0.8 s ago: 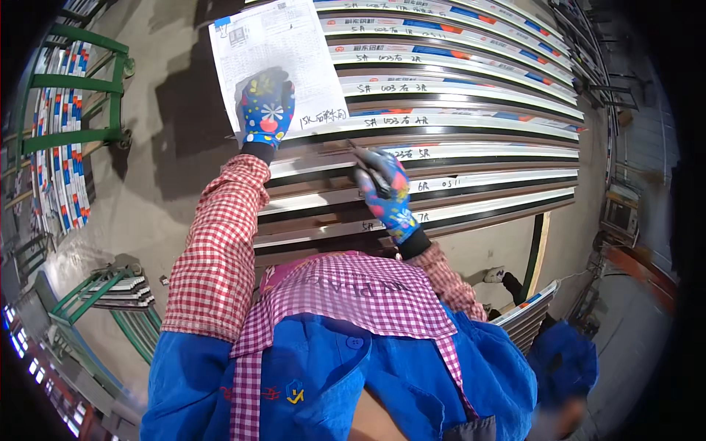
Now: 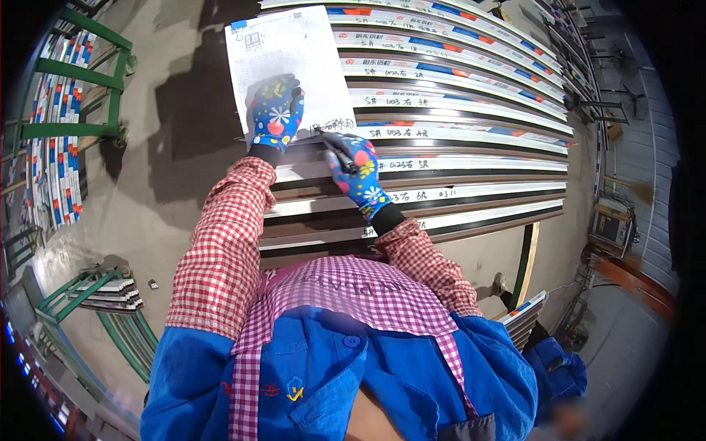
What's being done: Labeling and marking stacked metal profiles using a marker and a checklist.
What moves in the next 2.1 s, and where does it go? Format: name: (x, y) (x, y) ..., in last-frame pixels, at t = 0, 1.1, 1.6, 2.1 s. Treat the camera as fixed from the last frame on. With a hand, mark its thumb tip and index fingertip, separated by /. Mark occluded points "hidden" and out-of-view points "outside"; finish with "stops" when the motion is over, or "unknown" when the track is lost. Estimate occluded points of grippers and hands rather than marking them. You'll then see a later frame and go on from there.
black marker pen: (338, 153) (325, 136) stops
right hand: (332, 153)/(330, 138) (310, 134)/(314, 122) (312, 130)/(316, 121) (314, 130)/(320, 120)

